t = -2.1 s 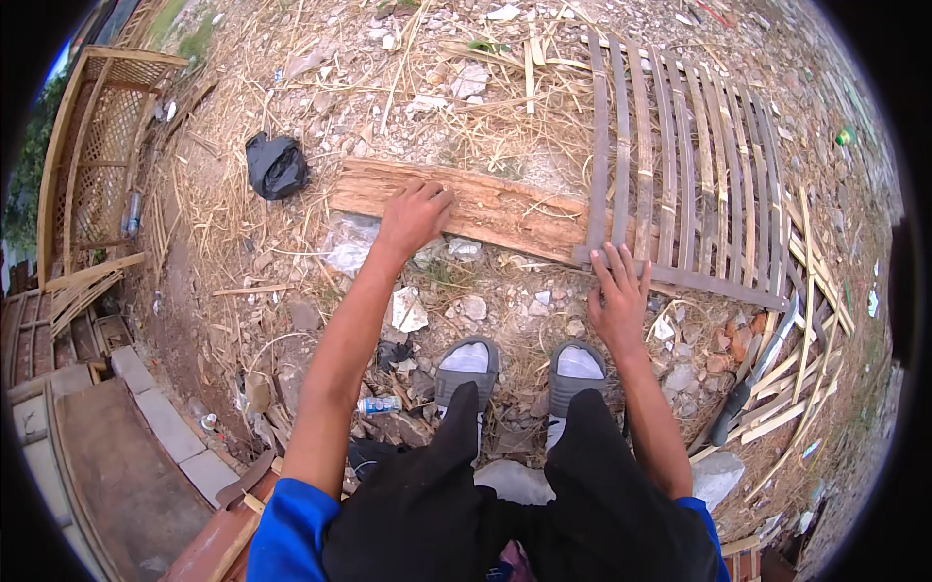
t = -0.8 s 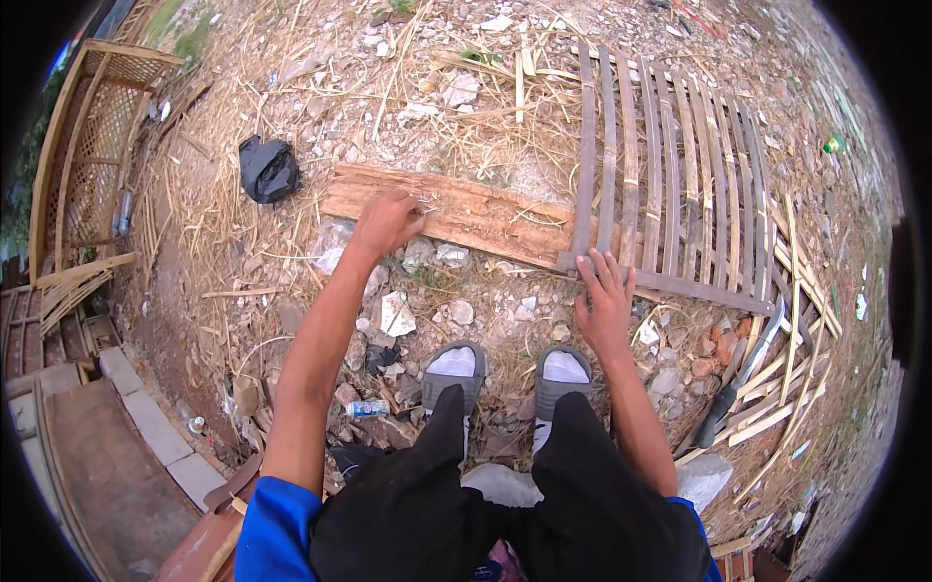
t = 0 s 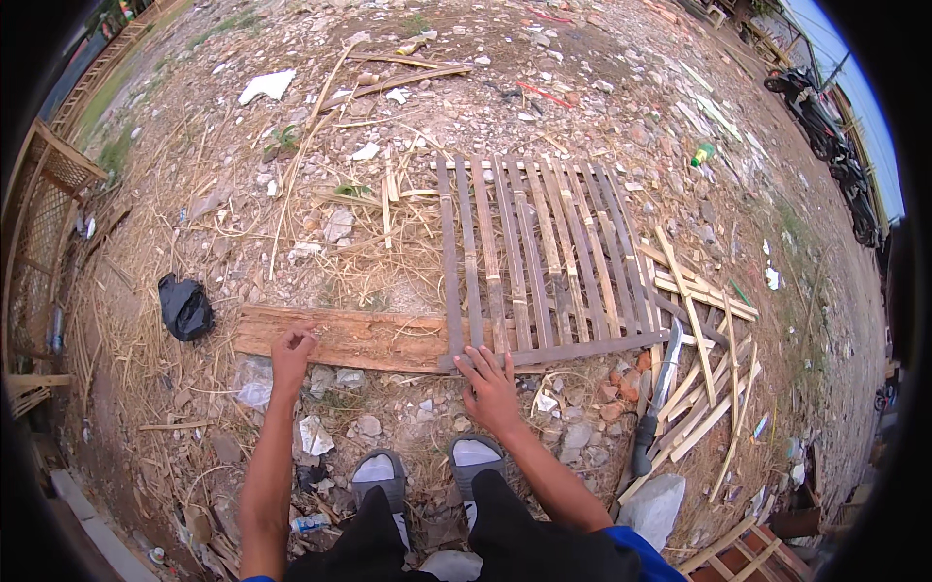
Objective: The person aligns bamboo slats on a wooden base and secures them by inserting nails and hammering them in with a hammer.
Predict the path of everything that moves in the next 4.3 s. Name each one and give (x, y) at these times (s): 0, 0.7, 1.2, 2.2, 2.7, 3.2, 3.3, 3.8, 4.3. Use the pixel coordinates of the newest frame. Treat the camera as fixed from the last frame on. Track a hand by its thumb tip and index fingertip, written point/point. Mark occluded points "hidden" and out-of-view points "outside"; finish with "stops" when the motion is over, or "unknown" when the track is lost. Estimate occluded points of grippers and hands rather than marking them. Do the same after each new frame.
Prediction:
small metal nail: hidden (429, 352) (455, 354) (458, 360) (458, 358) (454, 363) (458, 360) stops
left hand: (314, 338)/(314, 339) (426, 350)/(421, 338) (458, 357)/(456, 352) (456, 363)/(454, 358) (458, 362)/(455, 357) (456, 366)/(454, 360) (457, 363)/(454, 358) stops
right hand: (471, 388)/(460, 358) (471, 387)/(462, 356) (472, 387)/(477, 345) (471, 386)/(475, 347) (470, 386)/(475, 347) (471, 392)/(476, 353) (481, 399)/(493, 361) (523, 456)/(536, 434) (533, 447)/(546, 430)

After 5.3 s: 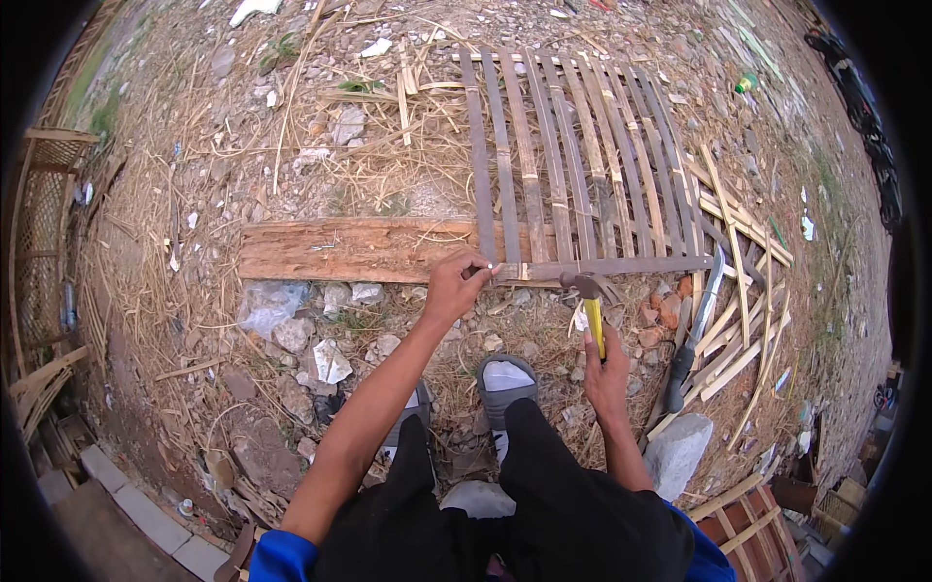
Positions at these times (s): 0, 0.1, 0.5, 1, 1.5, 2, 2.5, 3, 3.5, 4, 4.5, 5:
yellow-handled claw hammer: (596, 323) (617, 324) (712, 315) (641, 329) (536, 302) (533, 291) (527, 300) (538, 288) (541, 286) (550, 291) (530, 293) (536, 293)
right hand: (588, 339)/(600, 324) (607, 337)/(617, 326) (700, 322)/(713, 311) (631, 341)/(631, 334) (536, 321)/(541, 301) (532, 314)/(538, 292) (533, 317)/(537, 295) (536, 315)/(543, 292) stops

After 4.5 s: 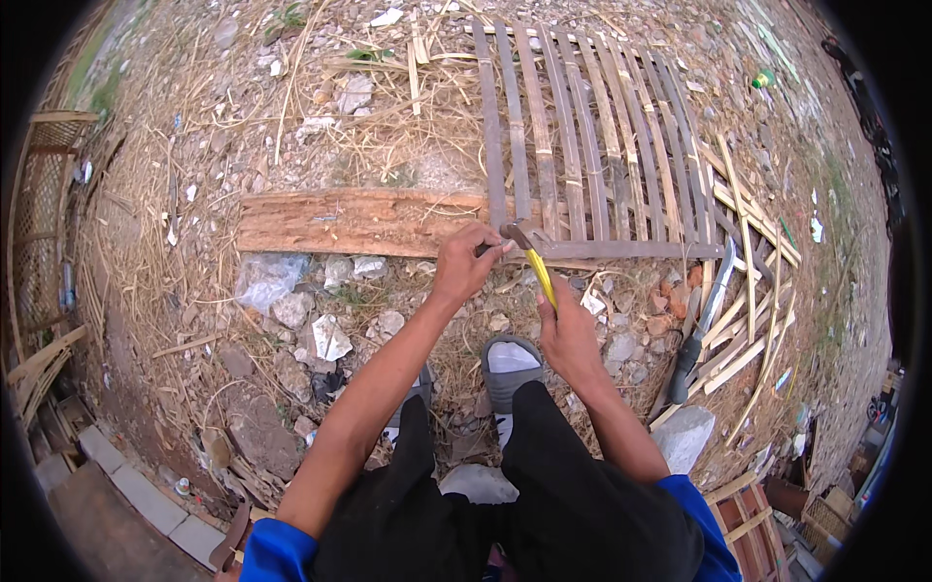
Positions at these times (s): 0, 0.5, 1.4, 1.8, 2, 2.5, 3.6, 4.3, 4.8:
yellow-handled claw hammer: (540, 274) (547, 274) (552, 263) (544, 267) (575, 266) (536, 274) (557, 280) (545, 284) (542, 276)
left hand: (505, 249)/(497, 245) (508, 249)/(499, 245) (505, 248)/(495, 245) (507, 250)/(496, 248) (507, 248)/(496, 246) (508, 249)/(496, 247) (500, 249)/(495, 246) (502, 250)/(495, 241) (484, 252)/(482, 239)

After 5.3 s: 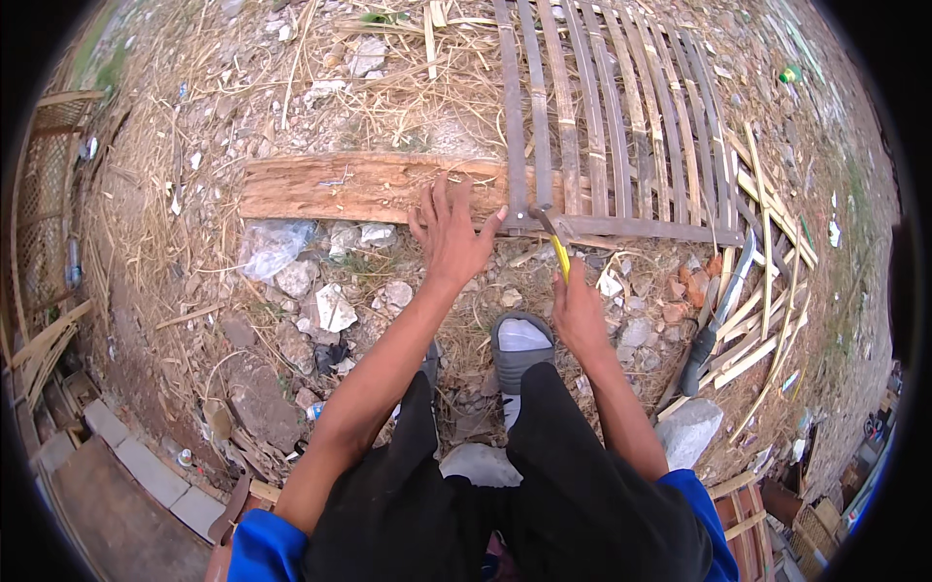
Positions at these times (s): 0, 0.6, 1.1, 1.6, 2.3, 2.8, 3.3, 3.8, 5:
yellow-handled claw hammer: (561, 255) (562, 253) (564, 255) (566, 242) (556, 256) (555, 259) (566, 253) (574, 268) (565, 248)
right hand: (558, 276)/(567, 270) (561, 279)/(571, 257) (561, 286)/(572, 275) (562, 271)/(575, 251) (561, 280)/(571, 269) (553, 285)/(565, 275) (555, 281)/(566, 265) (564, 288)/(575, 282) (567, 275)/(572, 259)

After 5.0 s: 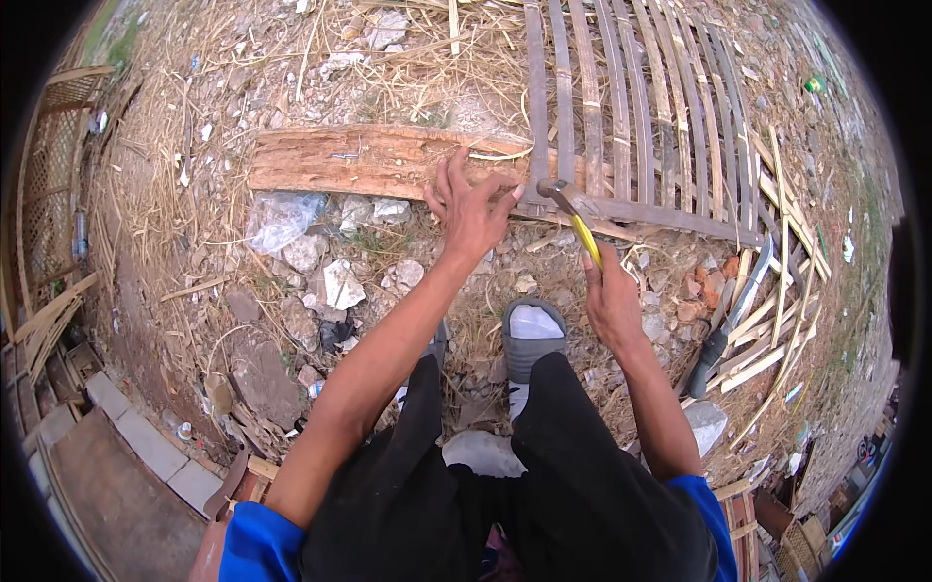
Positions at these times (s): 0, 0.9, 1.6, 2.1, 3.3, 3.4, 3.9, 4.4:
yellow-handled claw hammer: (584, 236) (577, 244) (571, 249) (589, 238) (570, 255) (571, 275) (588, 255) (581, 259)
right hand: (585, 264)/(591, 247) (576, 270)/(584, 253) (570, 275)/(579, 259) (580, 265)/(586, 252) (569, 282)/(578, 268) (572, 291)/(580, 272) (624, 258)/(605, 238) (622, 250)/(598, 235)

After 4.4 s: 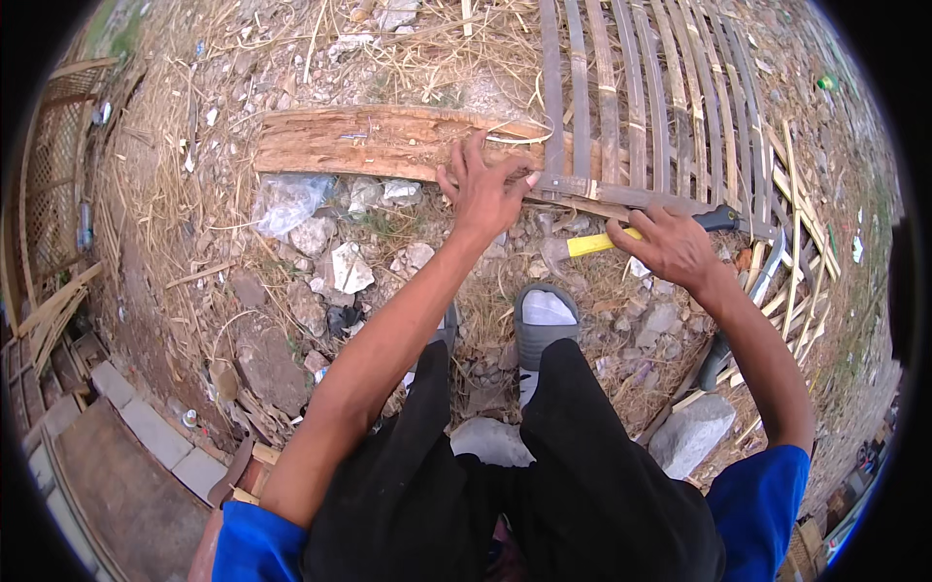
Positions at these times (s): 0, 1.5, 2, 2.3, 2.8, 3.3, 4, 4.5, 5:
yellow-handled claw hammer: (597, 243) (601, 213) (642, 210) (603, 223) (592, 234) (604, 246) (604, 240) (645, 284) (589, 240)
right hand: (639, 236)/(615, 220) (621, 225)/(622, 195) (639, 232)/(635, 224) (606, 247)/(607, 243) (592, 258)/(592, 256) (598, 263)/(596, 255) (591, 261)/(593, 252) (613, 273)/(614, 264) (587, 262)/(591, 249)

